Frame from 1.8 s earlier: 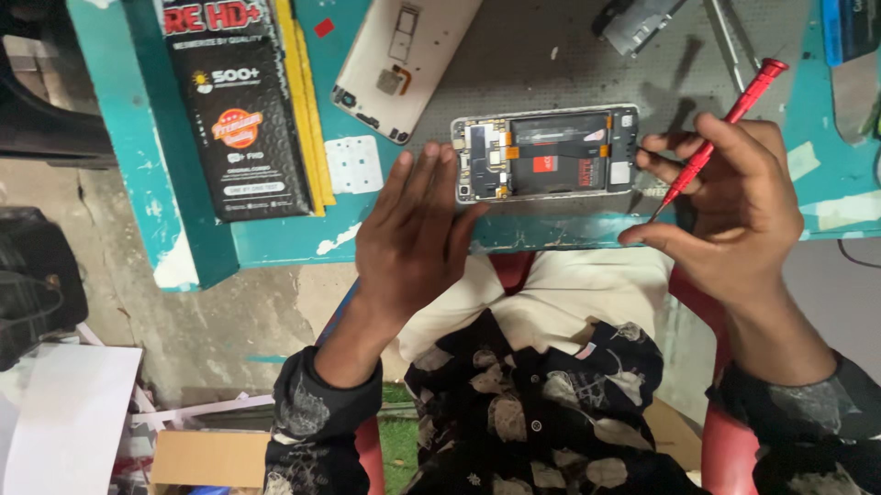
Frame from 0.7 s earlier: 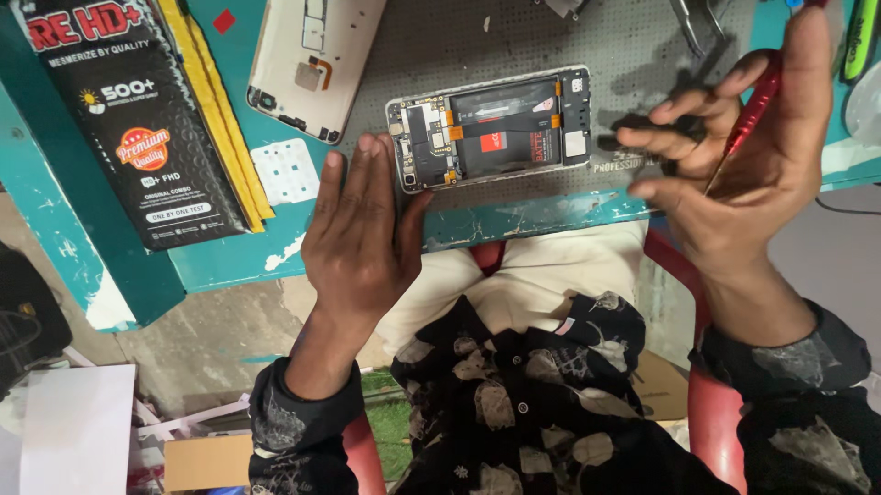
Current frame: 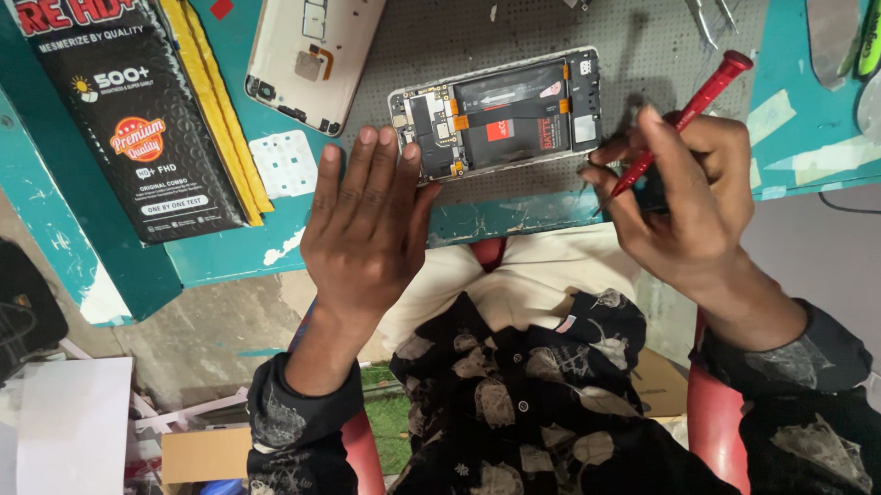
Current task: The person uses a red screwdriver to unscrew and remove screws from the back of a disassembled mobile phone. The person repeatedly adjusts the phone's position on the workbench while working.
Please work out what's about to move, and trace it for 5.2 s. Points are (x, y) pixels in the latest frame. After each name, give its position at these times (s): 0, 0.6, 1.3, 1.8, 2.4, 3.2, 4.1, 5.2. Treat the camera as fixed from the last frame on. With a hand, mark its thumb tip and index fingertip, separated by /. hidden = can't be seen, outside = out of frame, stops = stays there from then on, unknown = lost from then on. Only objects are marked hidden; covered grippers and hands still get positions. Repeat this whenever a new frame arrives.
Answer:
red screwdriver: (670, 132) (627, 169) (701, 131) (717, 114) (694, 123) (718, 99) (695, 68) (686, 70)
left hand: (431, 186)/(410, 147) (431, 182)/(411, 141) (439, 196)/(414, 153) (434, 192)/(401, 148) (429, 191)/(386, 144) (429, 176)/(441, 142) outside (567, 194)/(583, 150)
right hand: (609, 164)/(646, 114) (582, 197)/(594, 164) (624, 169)/(675, 110) (638, 161)/(696, 97) (668, 143)/(679, 115) (712, 101)/(693, 102) (691, 113)/(688, 40) (698, 118)/(685, 56)

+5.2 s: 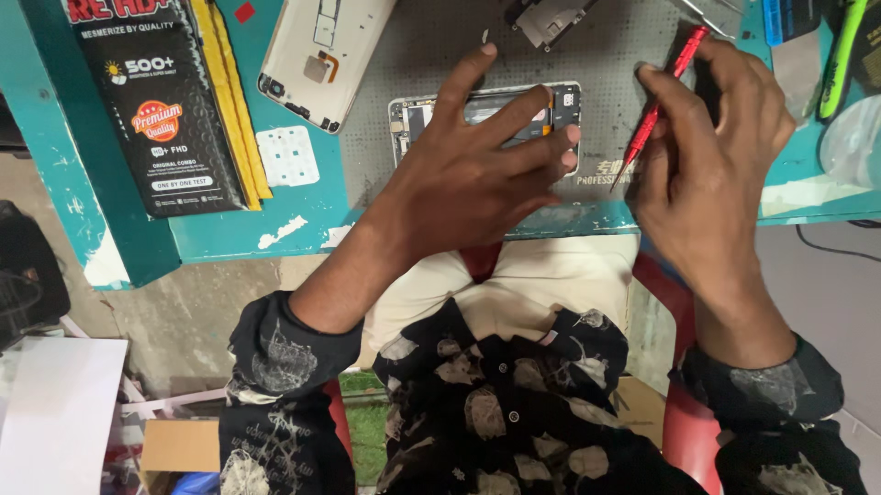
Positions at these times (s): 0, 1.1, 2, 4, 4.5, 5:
red screwdriver: (658, 104) (732, 98) (634, 186) (634, 181) (631, 178) (650, 189)
opened phone with exposed battery: (485, 129) (488, 132) (487, 142) (479, 149) stops
right hand: (670, 147)/(655, 92) (702, 120)/(740, 81) (622, 184)/(624, 186) (618, 183)/(632, 178) (616, 180)/(632, 178) (646, 183)/(645, 183)

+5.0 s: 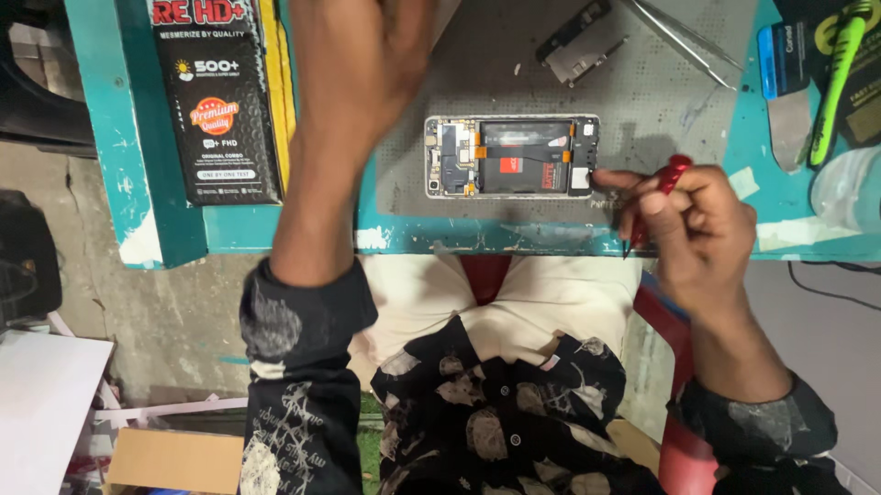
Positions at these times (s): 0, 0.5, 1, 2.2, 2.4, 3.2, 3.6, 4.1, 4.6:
red screwdriver: (657, 198) (723, 167) (727, 174) (724, 242) (722, 243) (714, 243) (714, 245) (705, 194) (667, 173)
right hand: (654, 191)/(651, 193) (759, 156)/(729, 160) (708, 182)/(737, 143) (705, 221)/(747, 227) (701, 229)/(749, 230) (693, 237)/(736, 233) (687, 239)/(739, 222) (671, 188)/(808, 200) (652, 165)/(754, 172)

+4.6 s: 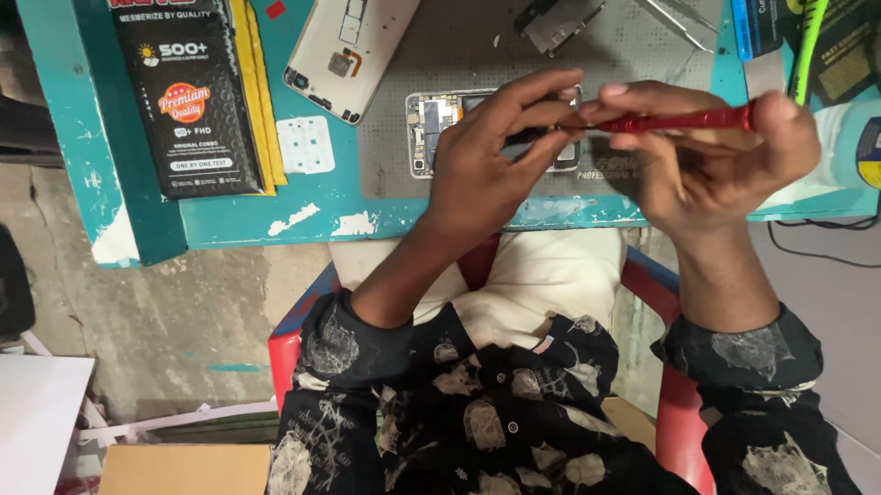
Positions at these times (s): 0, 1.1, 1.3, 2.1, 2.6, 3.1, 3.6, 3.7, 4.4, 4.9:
red screwdriver: (668, 121) (652, 78) (648, 77) (644, 72) (639, 67) (636, 66) (645, 78) stops
opened phone with exposed battery: (493, 132) (496, 129) (497, 128) (494, 126) (494, 131) (500, 129) (508, 128) stops
left hand: (574, 137)/(570, 68) (526, 132)/(552, 48) (528, 131)/(550, 44) (571, 147)/(563, 49) (565, 150)/(565, 72) (577, 152)/(570, 99) (594, 152)/(575, 100) stops
right hand: (649, 119)/(765, 103) (636, 84)/(714, 31) (634, 81)/(709, 33) (631, 81)/(710, 23) (616, 75)/(696, 14) (618, 82)/(697, 22) (605, 94)/(703, 35) (607, 92)/(708, 30) (610, 103)/(699, 28) (612, 86)/(704, 29)

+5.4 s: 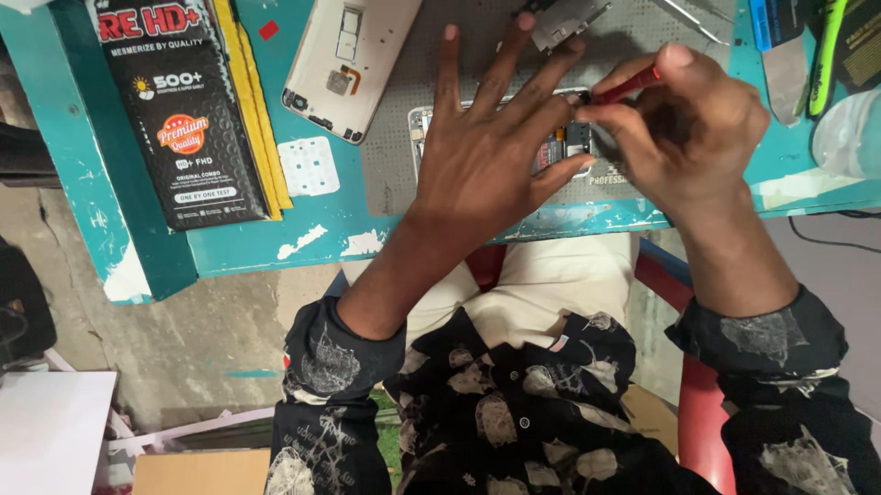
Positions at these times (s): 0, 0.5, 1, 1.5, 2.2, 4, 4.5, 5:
red screwdriver: (626, 87) (627, 80) (622, 91) (735, 84) (761, 71) (745, 75) (751, 154) (703, 200)
left hand: (587, 162)/(564, 114) (586, 164)/(562, 119) (588, 161)/(568, 109) (567, 141)/(562, 88) outside outside/(369, 4) (549, 188)/(564, 174) (555, 191)/(548, 152)
right hand: (594, 105)/(677, 50) (611, 80)/(680, 38) (604, 87)/(673, 60) (677, 86)/(855, 76) (694, 82)/(871, 65) (687, 84)/(858, 71) (696, 142)/(880, 165) (646, 187)/(640, 195)

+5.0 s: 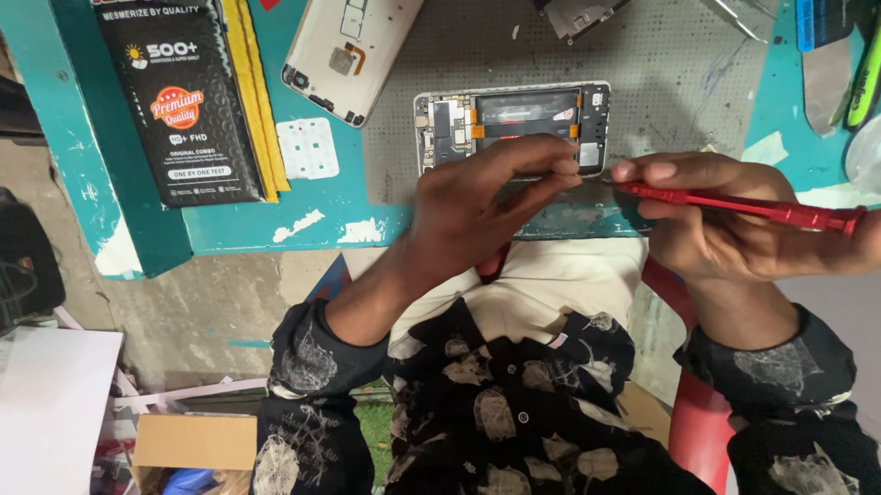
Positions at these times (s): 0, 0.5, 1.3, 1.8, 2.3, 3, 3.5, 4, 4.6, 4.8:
red screwdriver: (730, 203) (734, 207) (718, 221) (696, 224) (648, 195) (640, 193) (633, 194) (636, 187) stops
left hand: (569, 183)/(565, 140) (570, 194)/(561, 132) (560, 192)/(549, 137) (568, 194)/(564, 147) (530, 184)/(580, 143) (537, 186)/(569, 137) (530, 186)/(569, 119) (528, 175)/(561, 114) (544, 177)/(584, 104) (552, 171)/(589, 113)
right hand: (669, 184)/(662, 192) (669, 181)/(664, 183) (847, 250)/(658, 192) (808, 256)/(643, 197) (636, 186)/(721, 202) (627, 192)/(692, 195) (621, 188)/(680, 204) (597, 191)/(695, 194) (591, 202)/(693, 192) (614, 180)/(693, 182)

